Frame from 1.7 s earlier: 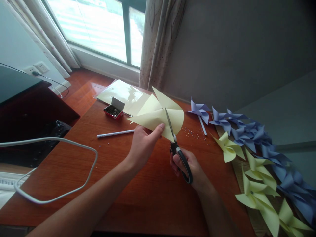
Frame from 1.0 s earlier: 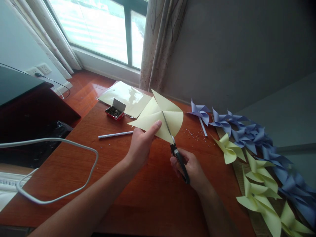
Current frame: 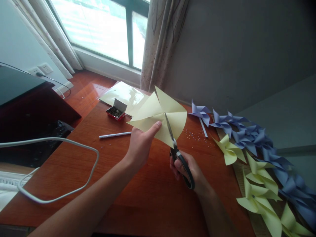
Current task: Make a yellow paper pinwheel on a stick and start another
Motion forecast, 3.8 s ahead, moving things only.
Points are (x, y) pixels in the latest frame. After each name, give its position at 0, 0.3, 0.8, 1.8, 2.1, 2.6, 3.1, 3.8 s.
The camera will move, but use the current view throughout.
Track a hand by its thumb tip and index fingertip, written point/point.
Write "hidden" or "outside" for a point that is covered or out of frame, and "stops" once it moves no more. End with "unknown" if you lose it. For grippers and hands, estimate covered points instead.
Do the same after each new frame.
yellow paper square with diagonal cuts: (162, 115) (163, 115) (155, 110) (178, 146) (184, 135) (185, 133) (159, 108) (155, 109)
black and white scissors: (175, 149) (176, 148) (172, 149) (223, 132) (234, 137) (237, 142) (204, 134) (173, 144)
left hand: (163, 121)/(160, 112) (166, 123)/(162, 115) (157, 116)/(153, 109) (174, 148)/(177, 137) (166, 125)/(175, 126) (189, 153)/(189, 148) (165, 123)/(163, 123) (162, 121)/(160, 124)
right hand: (174, 161)/(173, 166) (174, 160)/(173, 165) (170, 162)/(172, 166) (200, 143)/(204, 141) (204, 141)/(209, 139) (205, 141)/(209, 142) (192, 147)/(188, 148) (174, 159)/(172, 162)

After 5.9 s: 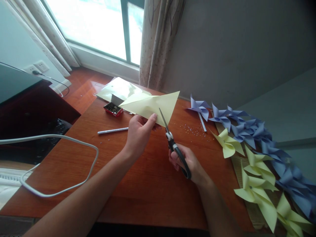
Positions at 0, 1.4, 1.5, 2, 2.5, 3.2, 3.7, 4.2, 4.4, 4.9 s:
yellow paper square with diagonal cuts: (151, 107) (150, 106) (150, 106) (150, 106) (153, 108) (156, 110) (158, 110) (159, 110) (159, 109) (156, 109)
left hand: (159, 114)/(158, 120) (157, 114)/(156, 120) (158, 114)/(156, 119) (157, 114)/(156, 119) (160, 116)/(159, 121) (162, 120)/(163, 127) (165, 121)/(165, 130) (164, 121)/(164, 127) (164, 119)/(164, 124) (165, 118)/(164, 123)
right hand: (170, 152)/(171, 157) (170, 151)/(177, 161) (170, 151)/(177, 161) (170, 151)/(178, 162) (174, 152)/(174, 161) (174, 151)/(173, 160) (174, 150)/(174, 160) (171, 150)/(172, 157) stops

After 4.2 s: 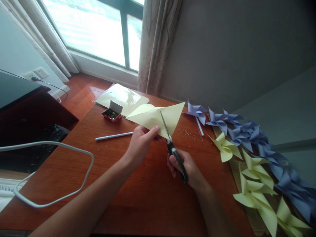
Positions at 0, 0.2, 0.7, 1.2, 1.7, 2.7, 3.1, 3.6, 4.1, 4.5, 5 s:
yellow paper square with diagonal cuts: (157, 116) (157, 115) (154, 115) (153, 115) (153, 115) (153, 114) (150, 115) (152, 117) stops
left hand: (161, 127)/(162, 133) (161, 125)/(162, 129) (162, 124)/(161, 129) (161, 124)/(161, 128) (161, 124)/(160, 128) (160, 124)/(159, 125) (155, 119)/(154, 116) (156, 120)/(155, 116) (159, 124)/(159, 119) (160, 124)/(159, 117) (160, 124)/(158, 117)
right hand: (169, 156)/(170, 162) (165, 158)/(170, 162) (167, 158)/(168, 163) (166, 156)/(168, 163) (167, 156)/(169, 164) (166, 156)/(172, 165) (162, 160)/(171, 165) (167, 160)/(169, 165) (169, 158)/(169, 164) stops

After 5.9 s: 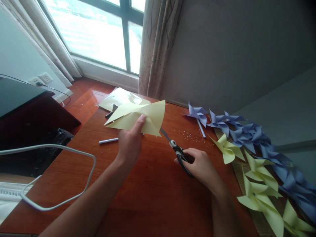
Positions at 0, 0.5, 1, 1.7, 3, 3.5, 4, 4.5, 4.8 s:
yellow paper square with diagonal cuts: (138, 115) (153, 121) (167, 128) (164, 126) (185, 146) (178, 151) (177, 150) (177, 151) (173, 165)
black and white scissors: (174, 145) (176, 145) (183, 148) (180, 143) hidden hidden hidden hidden (182, 142)
left hand: (145, 115)/(142, 111) (159, 122)/(153, 115) (170, 133)/(167, 126) (167, 129)/(162, 121) (172, 135)/(179, 131) (177, 143)/(174, 141) (176, 141)/(173, 137) (166, 134)/(165, 122) (179, 149)/(182, 147)
right hand: (176, 160)/(179, 161) (179, 157)/(181, 156) (182, 153)/(182, 151) (187, 154)/(188, 148) (202, 141)/(198, 140) (193, 145)/(188, 144) (197, 141)/(195, 140) (192, 143)/(194, 143) (182, 149)/(182, 149)

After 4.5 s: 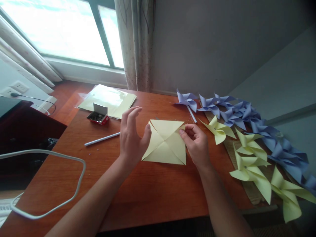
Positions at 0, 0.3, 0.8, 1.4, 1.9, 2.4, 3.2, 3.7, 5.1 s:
yellow paper square with diagonal cuts: (165, 142) (161, 155) (160, 155) (159, 157) (158, 160) (157, 162) stops
left hand: (151, 126)/(147, 113) (165, 139)/(168, 136) (166, 139)/(168, 139) (166, 138)/(167, 142) (166, 141)/(167, 143) (168, 139)/(167, 142) (168, 138)/(168, 141) (171, 141)/(170, 143) (169, 137)/(168, 143)
right hand: (178, 130)/(181, 131) (168, 139)/(170, 139) (166, 141)/(168, 140) (167, 141)/(169, 140) (171, 138)/(170, 139) (170, 141)/(166, 141) (170, 141)/(165, 140) (172, 139)/(168, 140) (172, 138)/(170, 136)

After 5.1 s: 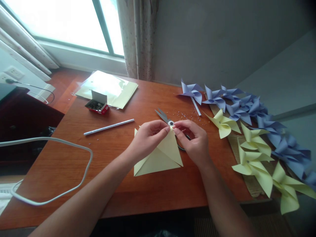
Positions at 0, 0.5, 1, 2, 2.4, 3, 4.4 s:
yellow paper square with diagonal cuts: (157, 154) (159, 154) (159, 153) (159, 154) (158, 154) (159, 154) (165, 151)

